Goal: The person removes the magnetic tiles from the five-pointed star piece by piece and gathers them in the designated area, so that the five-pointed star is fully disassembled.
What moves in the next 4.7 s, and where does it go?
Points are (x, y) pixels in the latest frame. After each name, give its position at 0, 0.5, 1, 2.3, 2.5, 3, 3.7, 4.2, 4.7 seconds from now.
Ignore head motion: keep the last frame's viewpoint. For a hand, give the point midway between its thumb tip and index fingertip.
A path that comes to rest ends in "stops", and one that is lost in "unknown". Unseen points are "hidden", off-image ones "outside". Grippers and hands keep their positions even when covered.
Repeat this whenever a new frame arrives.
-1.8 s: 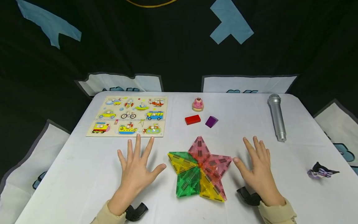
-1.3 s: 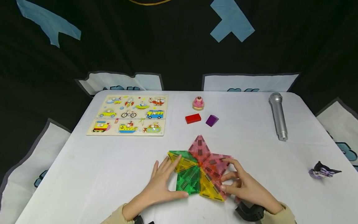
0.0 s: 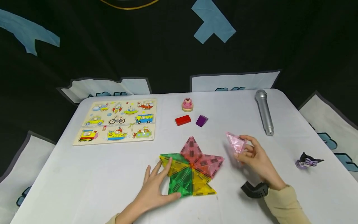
small pink triangle tile: (236, 142) (256, 137) stops
yellow triangle tile: (204, 190) (204, 190) (202, 189) (215, 146) (228, 130) stops
small yellow triangle tile: (200, 179) (200, 179) (200, 179) (200, 179) (200, 179) (200, 179) (198, 183) (211, 150) (210, 136)
right hand: (232, 147) (252, 137) (206, 183) (214, 155) (224, 134) (206, 158) (194, 178) (211, 145) (212, 138)

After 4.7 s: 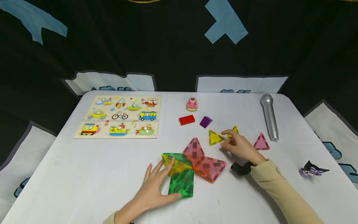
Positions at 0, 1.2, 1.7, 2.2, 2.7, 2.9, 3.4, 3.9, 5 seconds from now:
green triangle tile: (187, 189) (188, 192) (262, 168) (264, 170) stops
green triangle tile: (177, 180) (177, 180) (177, 180) (177, 180) (178, 189) (179, 191) (183, 189) (186, 193) (229, 155)
left hand: (173, 174) (173, 171) (173, 171) (174, 173) (168, 166) stops
right hand: (216, 140) (189, 187) (261, 159) (214, 168) (174, 185) (175, 192) (180, 185) (183, 187) (216, 161)

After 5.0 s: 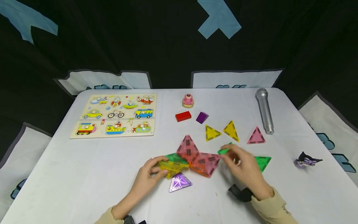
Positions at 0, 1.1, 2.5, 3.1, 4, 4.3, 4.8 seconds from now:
purple triangle tile: (180, 182) (269, 165) (282, 180) stops
yellow triangle tile: (172, 169) (173, 169) (173, 178) (170, 141) (182, 141) stops
green triangle tile: (175, 158) (175, 158) (175, 158) (175, 158) (178, 174) (177, 173) (180, 172)
left hand: (164, 164) (164, 165) (164, 172) (161, 139) (168, 176) stops
right hand: (213, 155) (269, 169) (182, 175) (182, 177) stops

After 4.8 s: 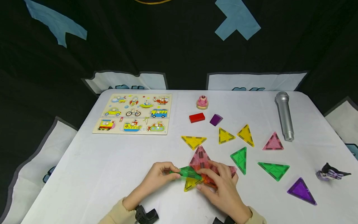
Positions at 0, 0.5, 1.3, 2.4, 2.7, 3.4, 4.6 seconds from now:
green triangle tile: (189, 172) (177, 154) (168, 153) stops
small yellow triangle tile: (191, 183) (191, 183) (188, 175) (136, 152) stops
pink triangle tile: (196, 159) (196, 159) (196, 159) (196, 159) (196, 165) (189, 167) (131, 172)
joined pink triangle tiles: (216, 173) (218, 172) (216, 174) (213, 178) (214, 180) (211, 183) (212, 185)
left hand: (176, 174) (166, 159) (183, 177) (160, 155) (191, 170) (184, 173) (141, 167)

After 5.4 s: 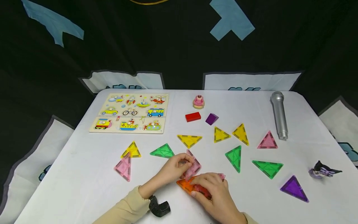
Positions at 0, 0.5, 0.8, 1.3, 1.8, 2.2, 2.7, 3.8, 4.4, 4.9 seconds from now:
pink triangle tile: (192, 166) (203, 157) stops
orange triangle tile: (185, 185) (185, 185) (185, 185) (186, 181) (184, 182) (157, 174) (154, 170) stops
orange triangle tile: hidden hidden hidden hidden hidden (196, 188) (196, 184) (180, 190) stops
joined pink triangle tiles: (204, 189) (205, 188) (206, 188) (204, 188) (202, 190) (203, 187) (202, 184) (203, 186) (204, 186) (204, 196)
left hand: (189, 164) (200, 153) (196, 152) (183, 182) (174, 177) (150, 172) (177, 181) (167, 186) (187, 190) (190, 200)
right hand: (185, 188) (186, 191) (187, 189) (187, 187) (185, 190) (187, 187) (189, 182) (191, 184) (195, 183) (199, 187)

